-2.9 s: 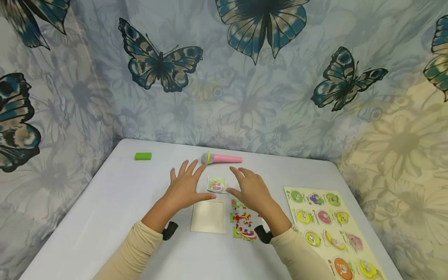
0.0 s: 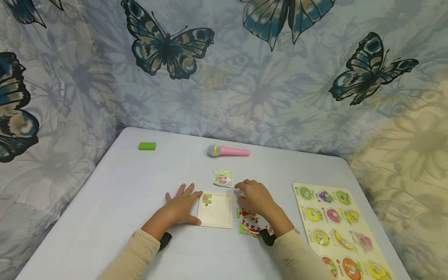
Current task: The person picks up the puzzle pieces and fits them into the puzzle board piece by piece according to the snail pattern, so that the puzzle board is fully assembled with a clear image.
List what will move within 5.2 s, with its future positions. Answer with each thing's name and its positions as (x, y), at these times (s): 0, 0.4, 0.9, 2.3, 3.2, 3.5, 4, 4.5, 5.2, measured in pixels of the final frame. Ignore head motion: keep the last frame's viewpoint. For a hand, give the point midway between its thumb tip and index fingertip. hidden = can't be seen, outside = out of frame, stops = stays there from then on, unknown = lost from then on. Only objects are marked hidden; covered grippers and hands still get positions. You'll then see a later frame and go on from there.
green edge puzzle piece: hidden (253, 200) (246, 197) (215, 199) stops
green corner puzzle piece with white spots: (268, 200) (268, 200) (268, 200) (268, 200) (268, 198) (268, 199) (268, 198) (267, 199) (234, 196)
right hand: (243, 195) (258, 201) (253, 200) (221, 201) (269, 200) (270, 201) (270, 201) (269, 201) (237, 200)

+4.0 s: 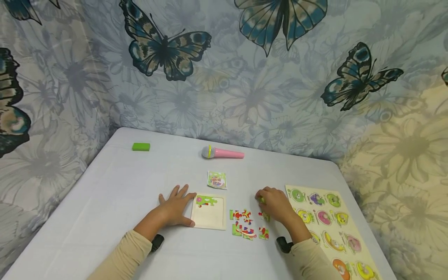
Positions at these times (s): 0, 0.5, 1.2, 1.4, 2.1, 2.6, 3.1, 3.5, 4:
green corner puzzle piece with white spots: (262, 200) (261, 201) (228, 198) (219, 200) stops
right hand: (263, 203) (263, 203) (231, 201) (223, 202) (220, 203) (221, 203) (241, 213) (243, 217) (238, 212)

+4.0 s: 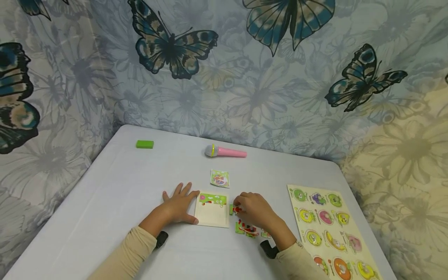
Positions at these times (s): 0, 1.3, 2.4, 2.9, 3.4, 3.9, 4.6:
green and red edge puzzle piece: (234, 210) (205, 206) stops
red and white center puzzle piece: (249, 214) (249, 214) (248, 211) (249, 214) (247, 212) (216, 209) (212, 208)
right hand: (242, 211) (211, 207) (250, 213) (257, 216) (254, 214) (225, 211) (220, 209)

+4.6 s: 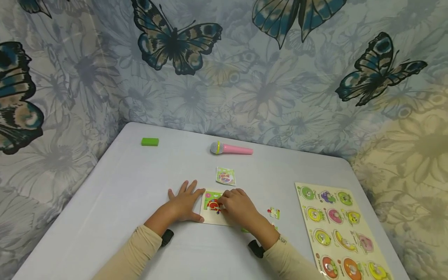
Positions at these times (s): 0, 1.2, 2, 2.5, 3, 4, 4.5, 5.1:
green, white and red edge puzzle piece: (274, 212) (275, 211) (256, 207) (228, 206) stops
green corner puzzle piece with red stripe: (245, 227) (245, 227) (245, 227) (245, 227) (245, 227) (247, 226) (247, 225) (214, 216)
right hand: (225, 208) (281, 215) (264, 210) (235, 211) (232, 210) (253, 228) (253, 227) (223, 218)

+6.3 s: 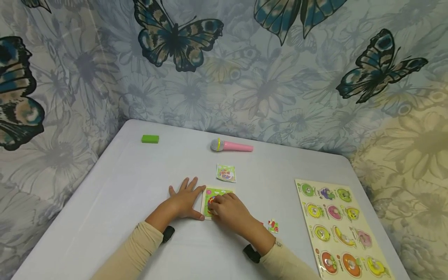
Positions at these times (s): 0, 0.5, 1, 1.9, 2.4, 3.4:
red, white and purple striped puzzle piece: hidden hidden (257, 225) (258, 226) (231, 214) (218, 212)
right hand: (217, 213) (241, 218) (262, 225) (265, 228) (239, 217) (226, 214)

